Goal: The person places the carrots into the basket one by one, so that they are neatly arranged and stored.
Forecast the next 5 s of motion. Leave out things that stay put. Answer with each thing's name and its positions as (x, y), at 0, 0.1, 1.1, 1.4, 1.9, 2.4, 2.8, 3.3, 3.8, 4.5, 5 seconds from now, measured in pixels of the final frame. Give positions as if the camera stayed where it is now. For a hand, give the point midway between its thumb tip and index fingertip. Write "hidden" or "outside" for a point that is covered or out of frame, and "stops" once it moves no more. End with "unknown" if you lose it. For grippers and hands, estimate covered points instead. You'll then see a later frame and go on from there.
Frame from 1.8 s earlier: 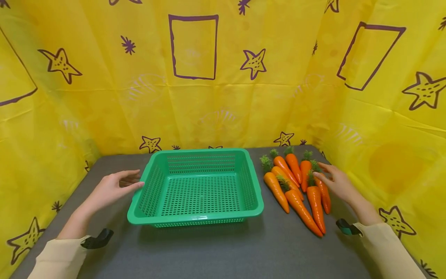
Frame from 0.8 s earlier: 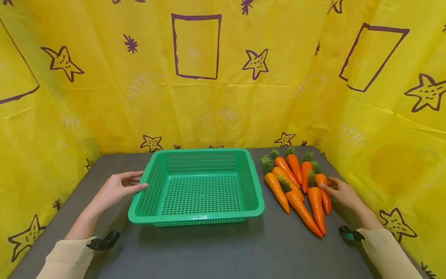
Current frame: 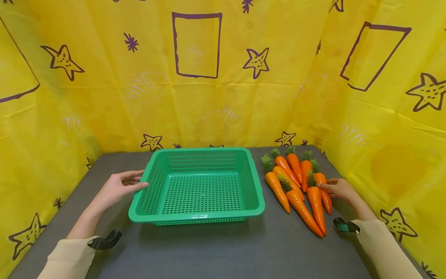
orange carrot with green top: (324, 191) (323, 192) (325, 183) (322, 178) (311, 171) (294, 165) (279, 161) (257, 158) (236, 159) (208, 165) (193, 173)
right hand: (323, 185) (323, 185) (326, 177) (322, 172) (310, 165) (292, 158) (276, 153) (253, 150) (230, 152) (203, 159) (185, 169)

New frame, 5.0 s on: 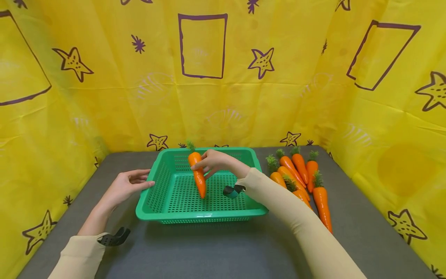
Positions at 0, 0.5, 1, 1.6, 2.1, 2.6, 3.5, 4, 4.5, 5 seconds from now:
orange carrot with green top: (198, 173) (184, 181) (176, 187) (172, 192) stops
right hand: (190, 169) (177, 177) (171, 180) (168, 187) (171, 186) (178, 182) (197, 170) (229, 162) (263, 157) (292, 160)

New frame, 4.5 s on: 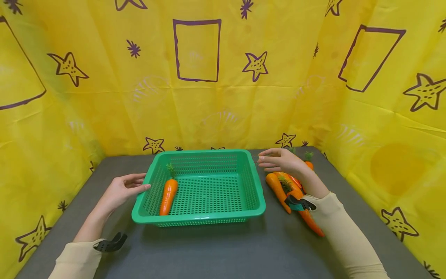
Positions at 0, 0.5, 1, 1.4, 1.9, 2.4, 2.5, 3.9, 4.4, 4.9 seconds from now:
orange carrot with green top: (316, 205) (316, 205) (316, 205) (316, 205) (316, 205) (316, 205) (315, 205) (317, 202) (316, 194) (303, 184)
right hand: (258, 158) (286, 161) (308, 169) (320, 178) (322, 189) (318, 193) (317, 193) (317, 190) (316, 181) (304, 170)

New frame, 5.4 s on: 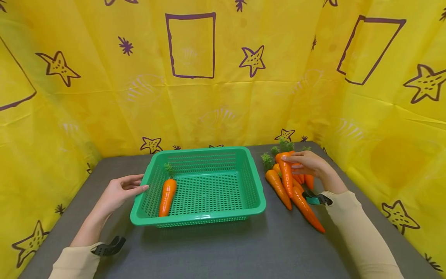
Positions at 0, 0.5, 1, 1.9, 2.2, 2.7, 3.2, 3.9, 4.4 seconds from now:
orange carrot with green top: (286, 171) (269, 165) (253, 159) (223, 159) (215, 163) (203, 166) (193, 174) (180, 189) (179, 195)
right hand: (286, 157) (264, 152) (247, 146) (217, 148) (209, 150) (196, 155) (187, 164) (172, 178) (176, 182)

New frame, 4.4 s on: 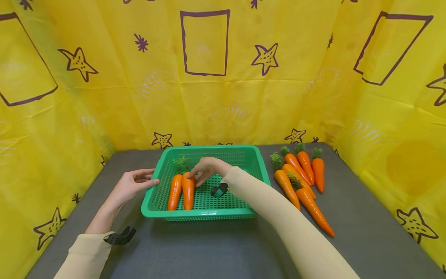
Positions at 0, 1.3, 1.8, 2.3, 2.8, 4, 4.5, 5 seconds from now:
right hand: (186, 178) (202, 161) (216, 152) (236, 149) (260, 149) (312, 156) (321, 163) (321, 169)

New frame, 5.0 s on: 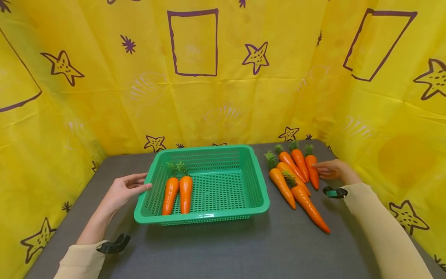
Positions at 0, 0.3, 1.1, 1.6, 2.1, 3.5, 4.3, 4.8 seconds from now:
orange carrot with green top: (312, 170) (312, 170) (312, 170) (314, 170) (315, 167) (294, 160) (270, 159) (253, 158)
right hand: (314, 166) (314, 168) (314, 169) (318, 167) (318, 163) (293, 152) (270, 151) (252, 152)

